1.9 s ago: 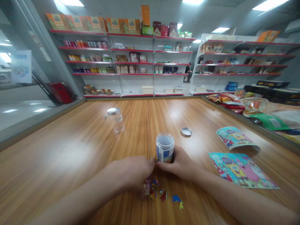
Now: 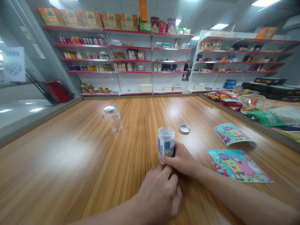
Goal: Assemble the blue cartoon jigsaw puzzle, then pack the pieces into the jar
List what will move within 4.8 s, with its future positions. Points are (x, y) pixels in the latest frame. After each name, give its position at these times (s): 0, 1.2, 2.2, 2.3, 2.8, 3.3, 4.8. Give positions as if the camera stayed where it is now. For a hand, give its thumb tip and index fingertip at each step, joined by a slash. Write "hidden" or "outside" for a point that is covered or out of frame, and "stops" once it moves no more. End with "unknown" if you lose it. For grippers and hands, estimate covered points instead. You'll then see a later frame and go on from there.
bunch of loose puzzle pieces: hidden (158, 200) (160, 196) (162, 199) (157, 203) (163, 209) (168, 222)
left hand: (177, 184)/(177, 186) (173, 156)/(161, 173) (154, 212)/(147, 195) (154, 219)/(147, 199) (149, 218)/(153, 207) (151, 198)/(150, 201) (153, 200)/(154, 206)
right hand: (160, 157)/(164, 152) (161, 158)/(163, 152) (171, 207)/(172, 174) outside/(167, 189) (172, 199)/(166, 195) (169, 201)/(163, 196) (168, 208)/(161, 193)

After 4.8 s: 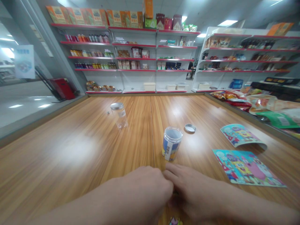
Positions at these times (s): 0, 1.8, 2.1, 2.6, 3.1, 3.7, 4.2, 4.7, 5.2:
jar with blue and yellow picture: (172, 144) (172, 144) (172, 144) (172, 144) (172, 144) (172, 144) (172, 144) (172, 144) (159, 191)
bunch of loose puzzle pieces: (174, 220) (169, 183) (156, 161) (157, 161) (159, 165) (162, 170) (163, 171) (165, 180) (160, 152)
left hand: (160, 197)/(161, 203) (179, 170)/(168, 181) (165, 149)/(157, 163) (163, 147)/(161, 159) (168, 151)/(166, 164) (173, 157)/(168, 171) (174, 157)/(170, 172) (182, 161)/(169, 180) (180, 140)/(159, 165)
right hand: (174, 206)/(166, 191) (183, 176)/(183, 182) (181, 199)/(179, 187) (179, 187)/(177, 188) (183, 184)/(175, 180) (191, 194)/(182, 190) (183, 196)/(181, 201) (185, 156)/(191, 142) (162, 204)/(155, 177)

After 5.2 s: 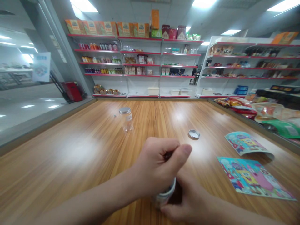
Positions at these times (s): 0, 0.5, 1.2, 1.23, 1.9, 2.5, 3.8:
jar with blue and yellow picture: (164, 194) (165, 189) (168, 178) (168, 178) (166, 167) (175, 160) (199, 132)
silver jar lid: (194, 134) (194, 134) (184, 144) (184, 144) (183, 146) (192, 136) (202, 121)
bunch of loose puzzle pieces: (168, 155) (176, 178) hidden hidden hidden hidden hidden
left hand: (187, 145)/(167, 166) (197, 176)/(183, 183) (181, 155)/(175, 166) (180, 155)/(174, 165) (169, 143)/(169, 151) (181, 174)/(178, 144) unknown

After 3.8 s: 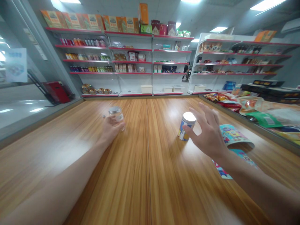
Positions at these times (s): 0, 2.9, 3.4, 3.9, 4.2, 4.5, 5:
clear plastic jar: hidden (155, 149) (155, 149) (162, 148) (163, 154) (163, 155) (164, 156)
curled SpongeBob picture sheet: (234, 136) (191, 97) (157, 121) (180, 118) (172, 124) (169, 127) (168, 129)
right hand: (187, 125)/(189, 112) (214, 105)/(204, 72) (156, 134)/(159, 105) (165, 122)/(171, 113) (152, 133)/(162, 124) (155, 135)/(164, 107) (155, 137)/(165, 118)

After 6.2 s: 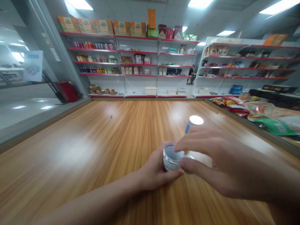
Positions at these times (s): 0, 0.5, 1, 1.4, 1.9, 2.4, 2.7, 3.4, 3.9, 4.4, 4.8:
clear plastic jar: (172, 159) (164, 143) (169, 142) (154, 130) (146, 126) (153, 130) (157, 132) (162, 145) stops
curled SpongeBob picture sheet: (172, 156) (164, 144) (169, 144) (154, 132) (146, 126) (153, 130) (157, 133) (162, 147) stops
blue SpongeBob jigsaw puzzle: (247, 173) (245, 173) (192, 214) (166, 196) (163, 191) (164, 193) (164, 193) (164, 193) (164, 196) (165, 198) (165, 200)
left hand: (182, 174)/(179, 151) (172, 158)/(166, 138) (172, 157)/(158, 135) (155, 168)/(156, 162) (146, 124)/(137, 124) unknown
right hand: (183, 164)/(182, 169) (217, 154)/(212, 143) (191, 201)/(190, 174) (165, 178)/(164, 162) (166, 180)/(163, 177) (166, 180)/(163, 175) (167, 180)/(164, 173) (169, 179)/(166, 177) (168, 179)/(166, 178) (166, 179)/(162, 180) (166, 178)/(164, 181)

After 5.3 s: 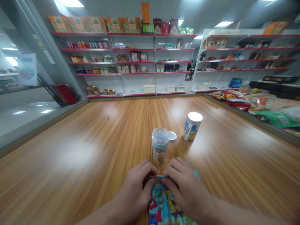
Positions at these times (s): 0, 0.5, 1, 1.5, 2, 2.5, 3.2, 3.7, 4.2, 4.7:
blue SpongeBob jigsaw puzzle: (166, 202) (166, 203) (166, 203) (167, 209) (167, 204) (166, 205) (174, 202) (173, 203) (165, 205) (164, 208)
left hand: (155, 177)/(156, 182) (157, 175)/(156, 181) (160, 176)/(162, 176) (158, 163)/(156, 176) (155, 175)/(151, 184) (157, 180)/(155, 189) outside/(155, 190) outside/(156, 191) outside/(155, 191) outside/(156, 189)
right hand: (165, 176)/(166, 183) (164, 178)/(165, 187) (164, 179)/(171, 189) (160, 186)/(167, 189) outside/(157, 186) (162, 223)/(160, 185) (190, 215)/(182, 185) (190, 219)/(180, 185) (165, 191)/(170, 184) (167, 183)/(170, 185)

